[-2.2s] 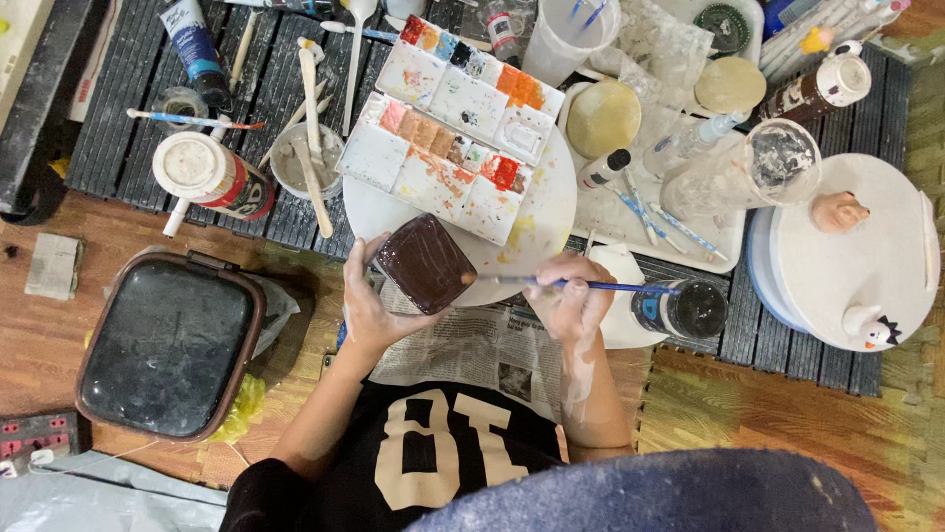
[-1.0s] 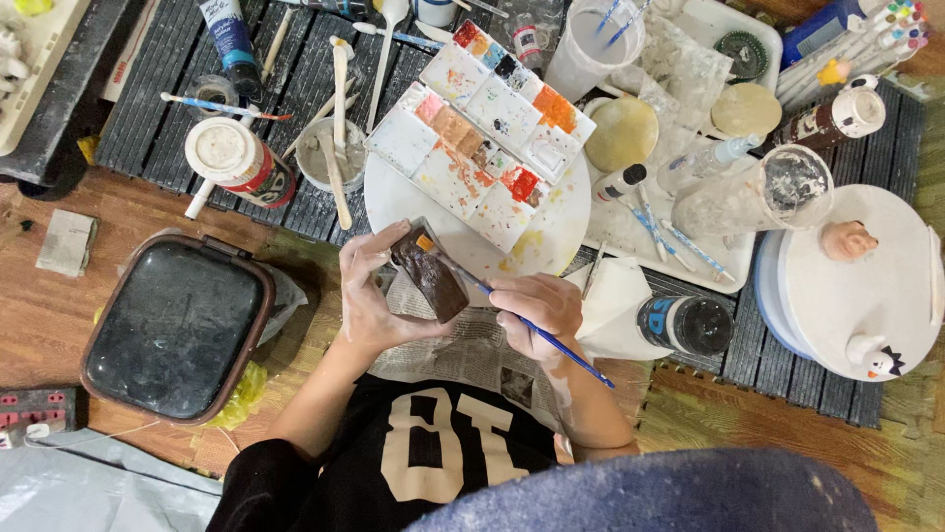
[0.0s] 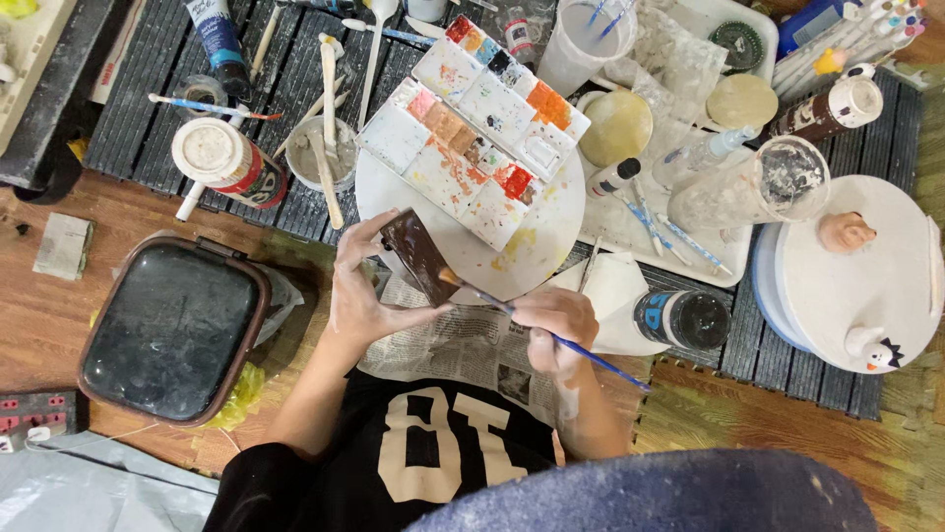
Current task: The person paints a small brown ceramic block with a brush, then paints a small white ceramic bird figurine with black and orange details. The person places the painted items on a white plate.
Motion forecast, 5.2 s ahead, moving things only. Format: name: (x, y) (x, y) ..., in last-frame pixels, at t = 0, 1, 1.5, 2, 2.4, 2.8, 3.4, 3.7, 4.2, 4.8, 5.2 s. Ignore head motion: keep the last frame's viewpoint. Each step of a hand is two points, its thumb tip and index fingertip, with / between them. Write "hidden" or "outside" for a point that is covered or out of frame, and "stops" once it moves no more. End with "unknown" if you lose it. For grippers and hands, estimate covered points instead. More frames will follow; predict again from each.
brown ceramic block with toothy mouth: (419, 257) (421, 256) (424, 252) (428, 245) (432, 241) (424, 237) (417, 241) (412, 242) (411, 240) (417, 254) (413, 258)
blue paintbrush with orange bristles: (545, 330) (529, 339) (544, 337) (548, 335) (551, 323) (571, 315) (591, 321) (578, 318) (554, 350) (560, 327) (583, 308)
left hand: (451, 304)/(382, 245) (428, 285)/(362, 225) (411, 266)/(367, 217) (375, 232)/(394, 209) (365, 215)/(432, 209) (355, 212)/(426, 207) (361, 208)/(447, 212) (389, 212)/(458, 223) (390, 209)/(463, 223) (406, 223)/(463, 238) (403, 225)/(448, 237)
right hand: (537, 322)/(525, 314) (520, 341)/(516, 329) (540, 341)/(531, 327) (562, 346)/(540, 329) (569, 339)/(546, 320) (578, 322)/(556, 300) (601, 328)/(582, 310) (586, 329)/(562, 310) (558, 350)/(542, 341) (559, 331)/(561, 318) (583, 313)/(577, 300)

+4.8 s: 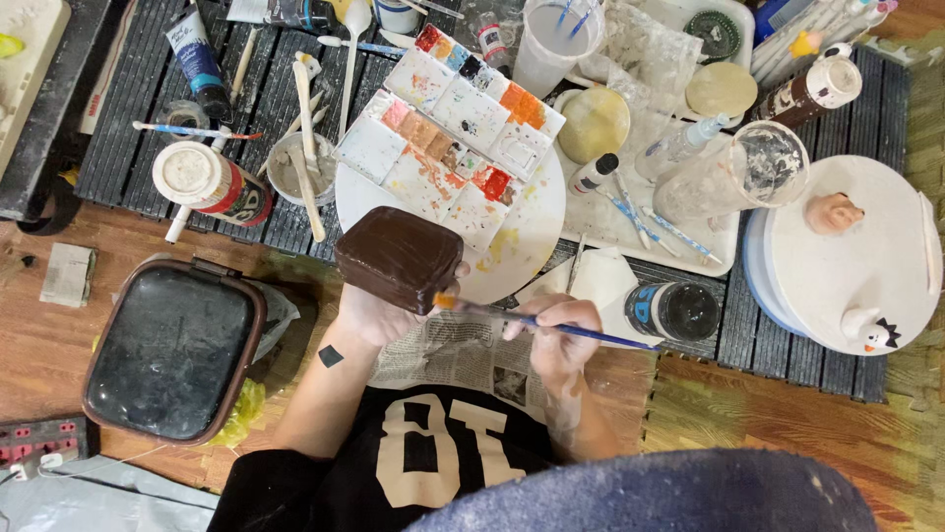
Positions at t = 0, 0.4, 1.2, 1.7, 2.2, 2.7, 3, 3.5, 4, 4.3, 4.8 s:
brown ceramic block with toothy mouth: (399, 259) (395, 263) (395, 273) (373, 246) (401, 244) (429, 254) (422, 245) (405, 249) (401, 242) (391, 231) (385, 225)
blue paintbrush with orange bristles: (543, 324) (566, 303) (563, 325) (567, 316) (555, 310) (516, 304) (537, 344) (543, 347) (511, 282) (530, 364) (529, 339)
left hand: (387, 229)/(443, 240) (384, 231)/(429, 240) (370, 233)/(438, 246) (303, 231)/(368, 218) (427, 293)/(344, 240) (462, 303)/(392, 269) (445, 297)/(391, 265) (420, 291)/(376, 284) (389, 291)/(375, 300) (382, 284)/(369, 293) (379, 265)/(364, 286)
right hand: (542, 327)/(544, 314) (566, 308)/(561, 296) (558, 319)/(557, 301) (567, 312)/(556, 299) (545, 307)/(548, 292) (485, 288)/(492, 278) (500, 321)/(499, 316) (503, 317)/(500, 313) (473, 261)/(471, 257) (496, 334)/(489, 331) (496, 311)/(485, 308)

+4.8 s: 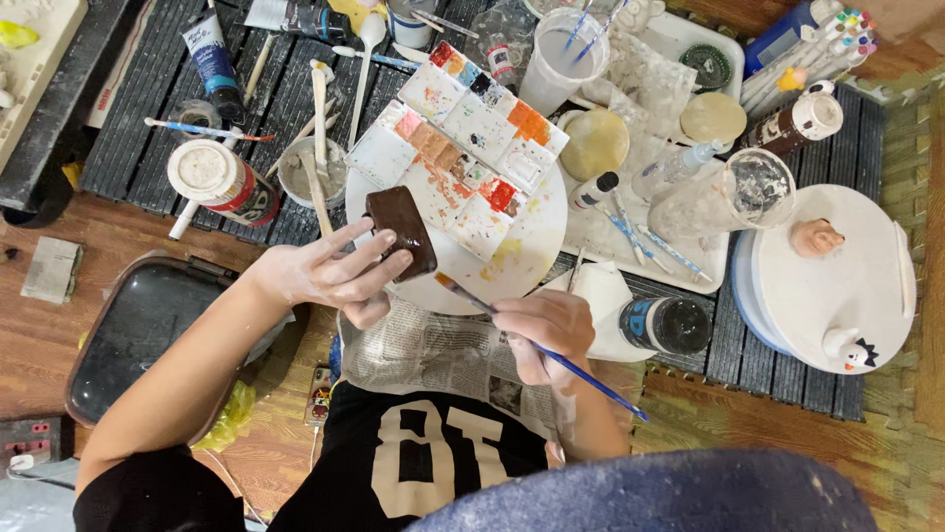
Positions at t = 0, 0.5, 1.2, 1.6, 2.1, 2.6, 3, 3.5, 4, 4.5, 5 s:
brown ceramic block with toothy mouth: (402, 232) (408, 231) (421, 243) (418, 239) (426, 241) (426, 251) (426, 246) stops
blue paintbrush with orange bristles: (542, 347) (553, 338) (558, 290) (580, 333) (557, 337) (535, 334) (529, 322) (542, 327) (530, 328) (537, 336) (541, 336)
left hand: (393, 271)/(379, 291) (401, 282)/(389, 288) (407, 291)/(399, 298) (406, 284)/(396, 292) (423, 287)/(401, 278) (443, 312)/(382, 239) (449, 304)/(380, 232) (452, 297)/(375, 236) (456, 301)/(384, 234) (457, 301)/(388, 243) (456, 301)/(389, 258)
right hand: (509, 319)/(501, 315) (526, 308)/(518, 307) (524, 259)/(519, 265) (546, 311)/(535, 307) (529, 318)/(526, 311) (515, 315)/(512, 308) (510, 308)/(506, 304) (516, 308)/(514, 304) (518, 312)/(510, 310) stops

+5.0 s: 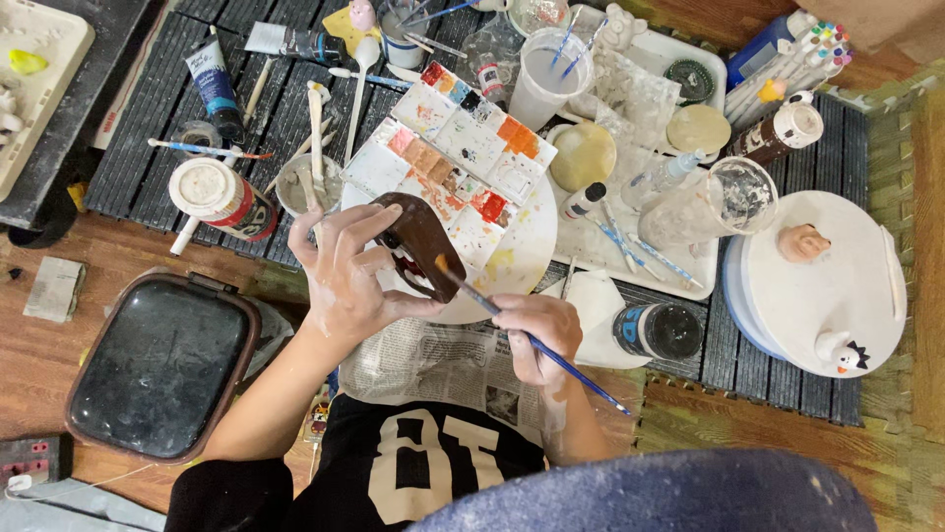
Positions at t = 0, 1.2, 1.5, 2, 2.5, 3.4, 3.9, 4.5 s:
brown ceramic block with toothy mouth: (418, 247) (400, 246) (388, 246) (391, 252) (391, 262) (404, 268) stops
blue paintbrush with orange bristles: (533, 337) (524, 338) (556, 315) (530, 320) (540, 322) (549, 325) (560, 339) (568, 320)
left hand: (449, 304)/(383, 262) (436, 285)/(355, 240) (432, 284)/(340, 244) (429, 295)/(348, 272) (413, 290)/(339, 257) (335, 252)/(419, 245) (338, 245)/(422, 241) (346, 246)/(433, 251)
right hand: (511, 318)/(507, 311) (517, 330)/(506, 322) (545, 317)/(534, 301) (523, 307)/(516, 304) (520, 311)/(516, 306) (525, 313)/(519, 308) (535, 327)/(531, 316) (542, 311)/(535, 306)

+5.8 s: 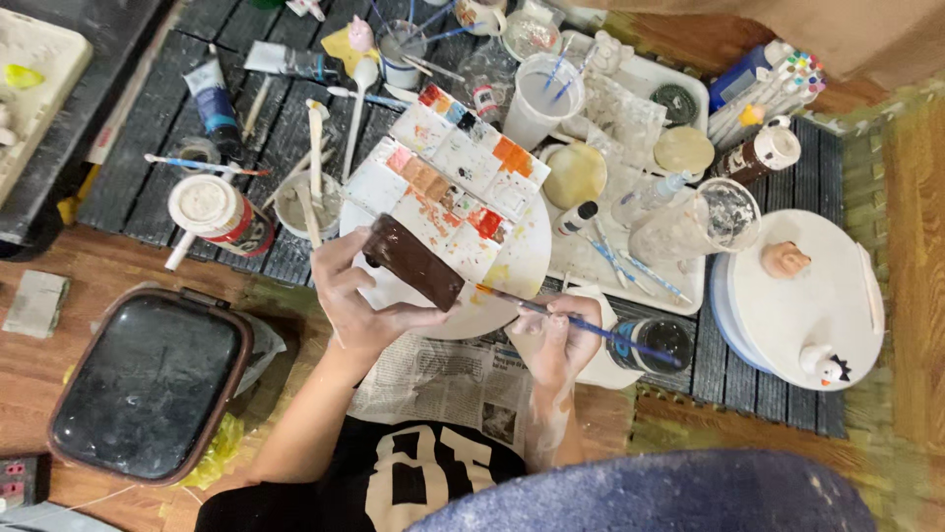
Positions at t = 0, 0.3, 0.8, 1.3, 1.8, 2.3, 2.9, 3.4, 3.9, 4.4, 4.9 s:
brown ceramic block with toothy mouth: (413, 262) (420, 257) (399, 248) (392, 246) (422, 253) (408, 250) (413, 251) (412, 254) stops
blue paintbrush with orange bristles: (579, 324) (572, 340) (542, 336) (581, 322) (535, 346) (544, 345) (519, 352) (547, 318) (525, 334) stops
left hand: (449, 311)/(366, 279) (452, 311)/(378, 279) (439, 297)/(352, 271) (434, 294)/(340, 264) (404, 257)/(372, 226) (371, 238)/(394, 219) (384, 244)/(374, 232) (372, 239)/(402, 225) (367, 233)/(429, 225) (356, 231)/(437, 234) (352, 233)/(442, 236)
right hand: (556, 319)/(554, 304) (541, 326)/(541, 309) (521, 319)/(512, 309) (556, 309)/(543, 299) (507, 329)/(512, 319) (511, 320)/(508, 315) (497, 325)/(492, 321) (522, 303)/(517, 297) (518, 331)/(494, 319) (519, 333)/(503, 317) (516, 328)/(505, 315)

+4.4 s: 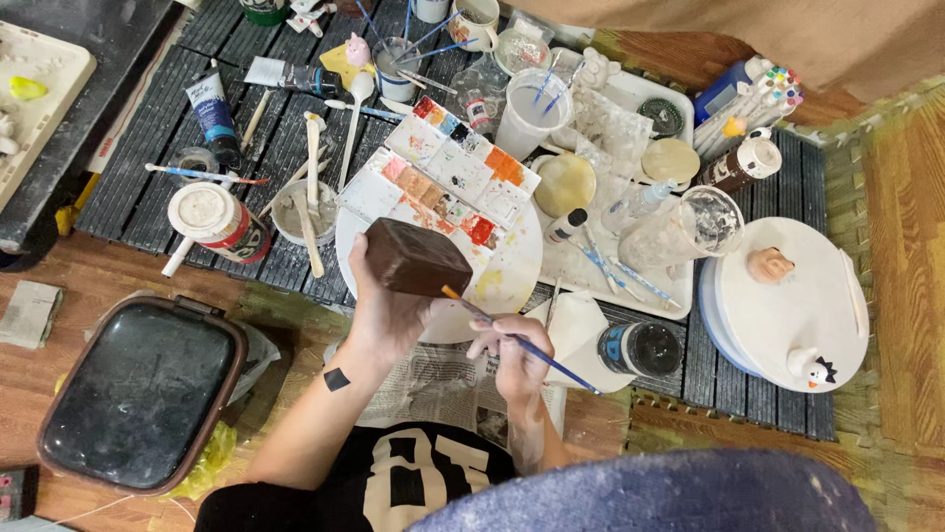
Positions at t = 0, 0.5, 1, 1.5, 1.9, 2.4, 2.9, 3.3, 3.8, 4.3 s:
brown ceramic block with toothy mouth: (416, 259) (417, 263) (418, 263) (413, 273) (417, 305) (443, 291) (572, 308) (608, 302) (753, 279) (810, 338)
blue paintbrush with orange bristles: (520, 340) (524, 341) (512, 341) (545, 347) (585, 333) (604, 345) (659, 373) (655, 412) (792, 496) (815, 458)
left hand: (356, 238)/(435, 242) (352, 241)/(440, 243) (352, 245)/(437, 243) (348, 247)/(417, 240) (368, 292)/(410, 255) (476, 331)/(416, 281) (560, 371)/(545, 313) (592, 367)/(577, 292) (741, 326)/(739, 236) (766, 374)/(806, 334)
right hand: (515, 338)/(499, 323) (512, 334)/(501, 322) (488, 325)/(478, 319) (517, 328)/(511, 322) (565, 313)/(562, 303) (588, 326)/(589, 310) (635, 369)/(644, 348) (671, 418)/(685, 403) (774, 461)/(795, 462) (792, 426)/(820, 420)

